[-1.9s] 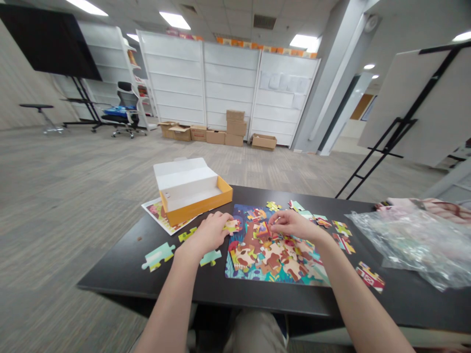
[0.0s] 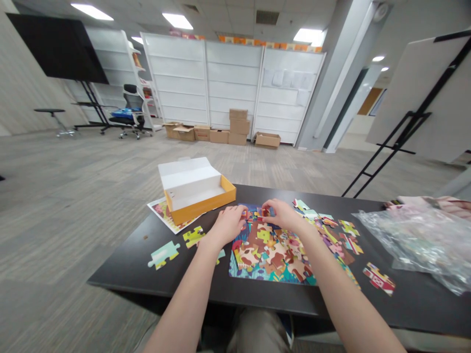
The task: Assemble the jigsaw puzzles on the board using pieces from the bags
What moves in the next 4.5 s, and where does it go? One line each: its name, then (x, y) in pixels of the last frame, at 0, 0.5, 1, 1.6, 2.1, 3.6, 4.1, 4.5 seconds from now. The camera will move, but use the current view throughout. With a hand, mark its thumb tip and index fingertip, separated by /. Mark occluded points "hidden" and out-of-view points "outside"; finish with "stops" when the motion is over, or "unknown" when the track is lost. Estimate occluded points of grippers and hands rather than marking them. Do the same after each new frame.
red, orange and purple puzzle piece: (263, 213) (262, 212) (262, 212) (258, 212) (252, 218) (249, 215) stops
right hand: (263, 219)/(262, 211) (262, 219)/(259, 208) (266, 208)/(262, 201) (261, 212)/(263, 209) (259, 223)/(259, 217) (254, 219)/(252, 215) stops

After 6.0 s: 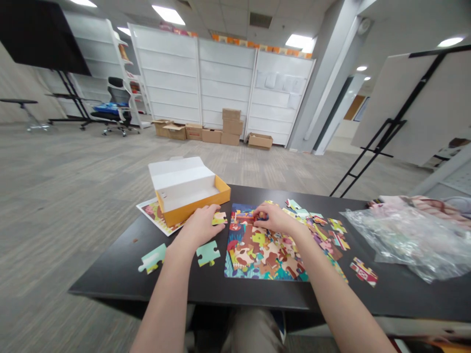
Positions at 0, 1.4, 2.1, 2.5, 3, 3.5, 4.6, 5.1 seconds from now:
mint green puzzle piece: (293, 205) (292, 204) (287, 197) (257, 200) (257, 204) (261, 210) (267, 211) (266, 217)
left hand: (222, 224)/(220, 210) (218, 224)/(217, 214) (250, 228)/(250, 222) (253, 232)/(252, 226) stops
right hand: (256, 223)/(253, 219) (292, 204)/(297, 204) (291, 199)/(291, 197) (263, 198)/(260, 198) (264, 203)/(260, 199) (267, 208)/(264, 205) (273, 212)/(271, 209) (273, 216)/(270, 214)

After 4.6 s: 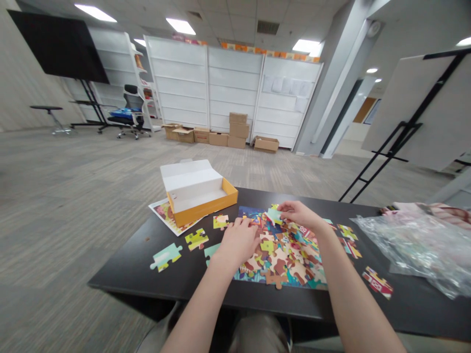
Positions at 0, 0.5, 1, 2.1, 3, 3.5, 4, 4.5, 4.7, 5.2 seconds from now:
yellow-green puzzle piece: (276, 207) (276, 207) hidden (278, 204) (339, 228) (351, 235) stops
red roof and mint sky puzzle piece: hidden hidden hidden hidden (325, 223) (330, 224) (336, 222) (291, 208) (266, 209) (256, 215)
left hand: (260, 237)/(258, 230) (260, 237)/(257, 230) (260, 237)/(257, 230) (256, 236)/(256, 230) (254, 234)/(253, 232) (241, 227)/(242, 222) (238, 226)/(239, 226) (239, 226)/(241, 224) (246, 226)/(249, 213) (249, 221)/(255, 212)
right hand: (280, 215)/(278, 213) (280, 219)/(277, 218) (278, 211)/(274, 211) (282, 205)/(282, 203) (336, 229)/(331, 224) (329, 228)/(327, 222) (331, 224)/(334, 222) (291, 208)/(288, 202) (268, 208)/(269, 205) (258, 208)/(259, 206)

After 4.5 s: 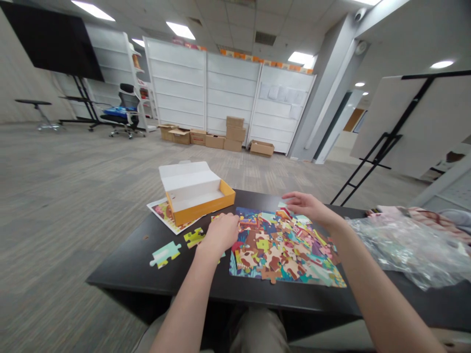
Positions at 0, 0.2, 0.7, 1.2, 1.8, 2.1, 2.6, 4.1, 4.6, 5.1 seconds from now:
red roof and mint sky puzzle piece: (286, 209) (262, 209) (252, 215) (248, 210) (249, 211) (253, 209) (253, 213) stops
tan-brown puzzle piece: (271, 275) (271, 275) (271, 275) (271, 275) (271, 275) (271, 275) (271, 275) (271, 275) (268, 283) (268, 285)
left hand: (236, 225)/(238, 224) (243, 226)/(246, 214) (246, 221)/(252, 213) (242, 213)/(246, 208) (245, 214)/(249, 209) (249, 211)/(251, 208) (245, 215)/(250, 213) (251, 229)/(255, 226) (249, 233)/(253, 231) (260, 244)/(262, 243)
right hand: (286, 209)/(282, 203) (264, 208)/(265, 206) (255, 209)/(256, 207) (267, 222)/(265, 217) (267, 219)/(264, 212) (266, 218)/(263, 213) (265, 217)/(263, 214) (261, 216)/(254, 213) stops

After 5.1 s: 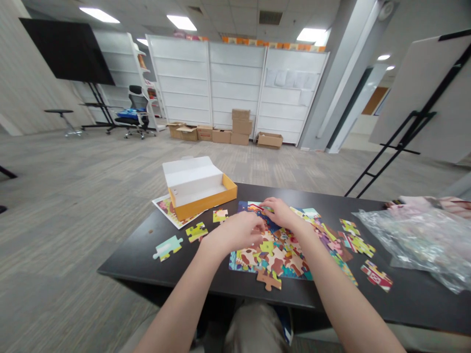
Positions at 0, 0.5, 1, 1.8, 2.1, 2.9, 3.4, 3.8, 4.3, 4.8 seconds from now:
red barn piece with white windows: (377, 276) (377, 276) (377, 276) (375, 274) (373, 271) (356, 237) (295, 220) (274, 215) (270, 204) (262, 207)
brown and cream puzzle piece: hidden hidden hidden hidden hidden (296, 238) (229, 214) (203, 230) (196, 229) (196, 229)
tan-brown puzzle piece: (269, 280) (269, 280) (269, 280) (269, 280) (269, 280) (269, 280) (269, 280) (269, 280) (269, 280) (263, 287)
left hand: (260, 238)/(263, 237) (279, 291)/(275, 270) (274, 263)/(275, 266) (277, 262)/(281, 259) (282, 270)/(287, 257) (283, 249)/(285, 252) (224, 209)/(229, 209) (207, 229)/(208, 227) (251, 226)/(251, 219) (251, 233)/(255, 226)
right hand: (263, 210)/(258, 207) (267, 206)/(261, 201) (279, 195)/(273, 188) (375, 272)/(376, 263) (372, 278)/(372, 267) (353, 238)/(350, 240) (296, 216)/(297, 217) (277, 213)/(281, 216) (274, 204)/(275, 206) (269, 208)/(267, 207)

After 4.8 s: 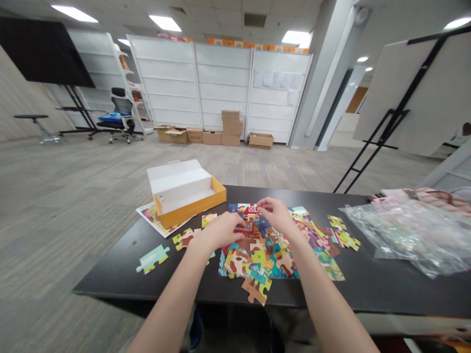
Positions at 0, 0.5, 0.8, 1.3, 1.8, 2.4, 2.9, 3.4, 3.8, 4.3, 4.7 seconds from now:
red barn piece with white windows: (252, 209) (242, 212) (240, 211) (237, 216) stops
red, orange and purple puzzle piece: (248, 227) (248, 227) (248, 227) (248, 227) (248, 227) (236, 227) stops
left hand: (242, 236)/(245, 228) (234, 235)/(235, 216) (236, 235)/(238, 220) (234, 238)/(235, 223) (235, 238)/(236, 228) (233, 236)/(228, 231) (233, 237)/(228, 228) (229, 239)/(227, 232) (223, 241)/(229, 229) (224, 240)/(225, 228) (228, 238)/(229, 233)
right hand: (259, 209)/(257, 208) (248, 210)/(248, 211) (247, 211)/(246, 212) (251, 210)/(249, 210) (246, 217)/(245, 217) (244, 224)/(242, 226) (243, 227)/(238, 229) (240, 229)/(238, 228) (241, 228)/(238, 228) (244, 231)/(243, 227) (242, 240)/(243, 229)

